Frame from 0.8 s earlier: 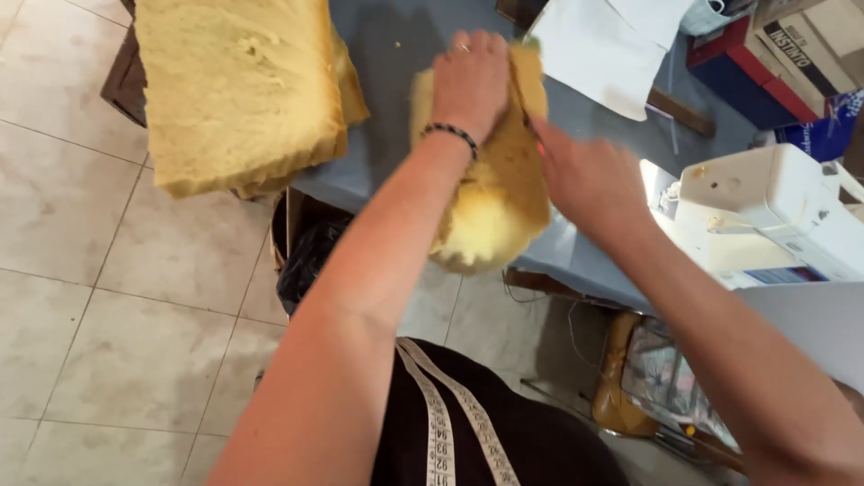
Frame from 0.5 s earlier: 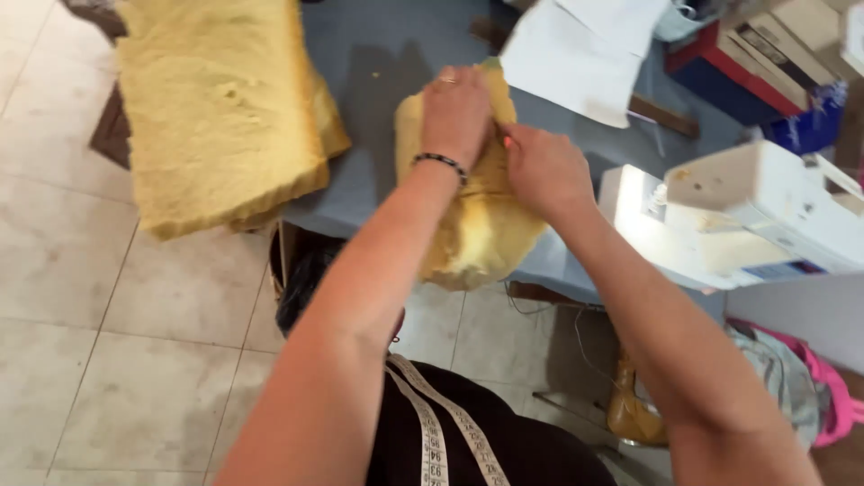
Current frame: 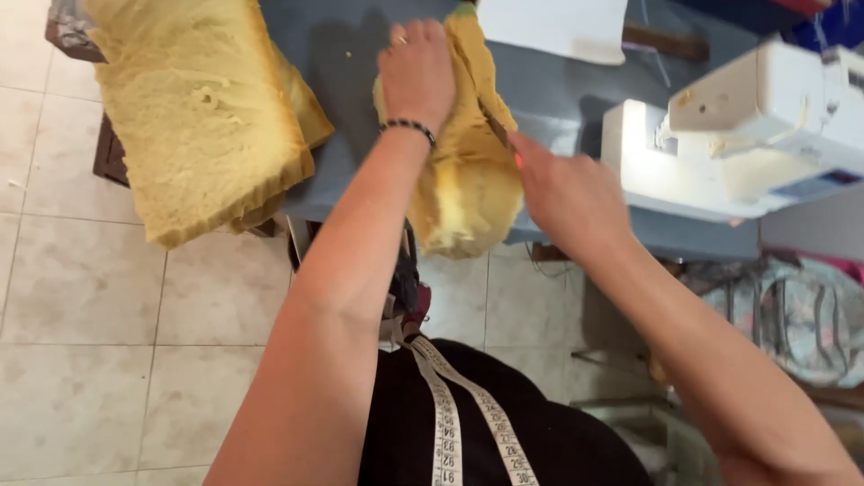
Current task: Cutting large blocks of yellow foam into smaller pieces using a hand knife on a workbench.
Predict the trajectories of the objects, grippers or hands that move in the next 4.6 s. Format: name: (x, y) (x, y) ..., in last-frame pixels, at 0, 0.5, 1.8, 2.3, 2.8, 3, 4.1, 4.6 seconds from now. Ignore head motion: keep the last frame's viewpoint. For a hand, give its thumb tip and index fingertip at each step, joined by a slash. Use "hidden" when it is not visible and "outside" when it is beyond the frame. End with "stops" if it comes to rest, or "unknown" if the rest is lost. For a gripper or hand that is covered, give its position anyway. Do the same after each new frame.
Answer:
yellow foam block: (462, 146) (447, 133) (441, 133) (456, 144) (460, 152) (454, 138) (468, 142) (449, 139)
long-bladed hand knife: (497, 128) (505, 156) hidden (500, 216) (501, 236) (491, 181) (576, 262) (510, 72)
left hand: (427, 49)/(430, 41) (471, 110)/(458, 67) (450, 114)/(452, 86) (462, 113)/(467, 95) (463, 116)/(474, 96) (456, 110)/(465, 87) (485, 99)/(475, 66) (469, 120)/(463, 81)
right hand: (525, 168)/(512, 136) (520, 217)/(515, 180) (499, 220)/(488, 179) (528, 280)/(511, 233) (526, 287)/(516, 242) (510, 247)/(499, 194) (563, 321)/(572, 289) (490, 76)/(498, 88)

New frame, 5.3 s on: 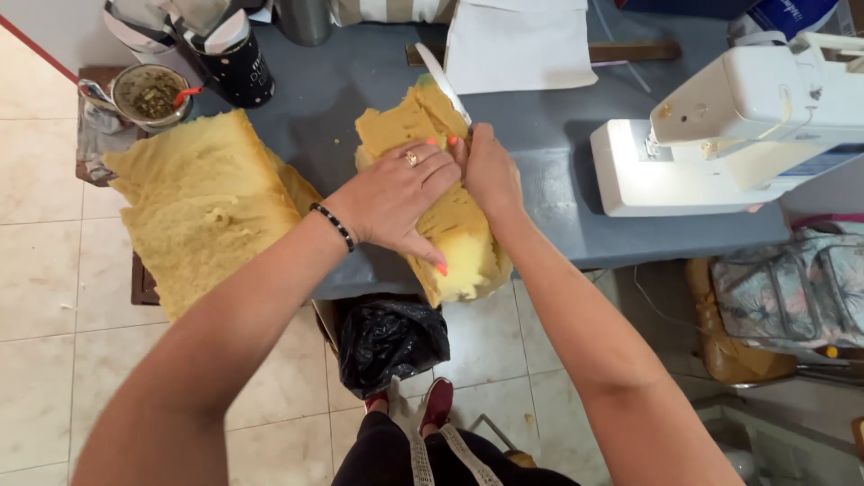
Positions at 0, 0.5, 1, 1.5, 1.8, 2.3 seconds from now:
yellow foam block: (435, 192) (435, 183) (398, 224) (433, 208) (482, 203) (469, 217)
long-bladed hand knife: (456, 105) (433, 115) (489, 137) (501, 201) (615, 155) (466, 128)
left hand: (450, 275)/(460, 173) (471, 208)/(436, 182) (389, 278)/(368, 262) (449, 219)/(434, 195) (507, 196)/(489, 200) (480, 207)/(468, 161)
right hand: (454, 140)/(471, 147) (441, 125)/(463, 156) (492, 137)/(504, 161) (502, 212)/(508, 212) (587, 186)/(582, 178) (465, 149)/(483, 138)

